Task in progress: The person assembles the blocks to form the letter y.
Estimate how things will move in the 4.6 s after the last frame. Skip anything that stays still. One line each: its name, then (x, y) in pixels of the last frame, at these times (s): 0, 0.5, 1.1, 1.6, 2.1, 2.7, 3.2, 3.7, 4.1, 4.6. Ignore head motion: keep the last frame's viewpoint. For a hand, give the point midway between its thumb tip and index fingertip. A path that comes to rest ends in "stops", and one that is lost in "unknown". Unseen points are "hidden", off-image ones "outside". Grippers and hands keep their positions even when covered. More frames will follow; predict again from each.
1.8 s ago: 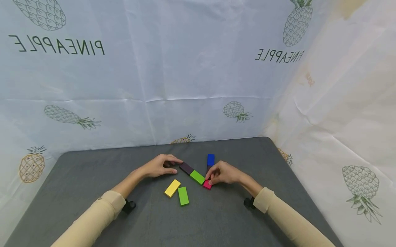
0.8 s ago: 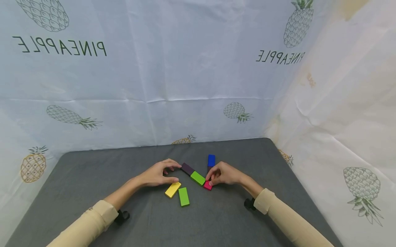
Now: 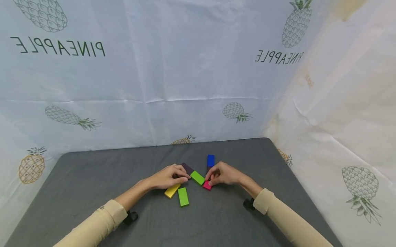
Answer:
yellow rectangular block: (172, 190) (172, 190) (172, 190) (172, 190) (172, 189) (176, 185) (198, 199) (201, 198) stops
left hand: (187, 181) (179, 184) (173, 193) (172, 193) (173, 193) (176, 188) (198, 202) stops

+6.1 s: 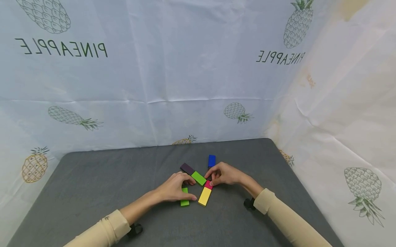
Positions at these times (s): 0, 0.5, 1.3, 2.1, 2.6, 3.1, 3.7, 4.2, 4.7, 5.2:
green rectangular block: (184, 196) (184, 196) (184, 196) (184, 196) (184, 196) (184, 197) (193, 219) (194, 217) (196, 215) (197, 213)
left hand: (196, 193) (195, 190) (183, 173) (182, 177) (182, 201) (185, 202) (192, 219) (193, 219) (194, 216) (195, 215)

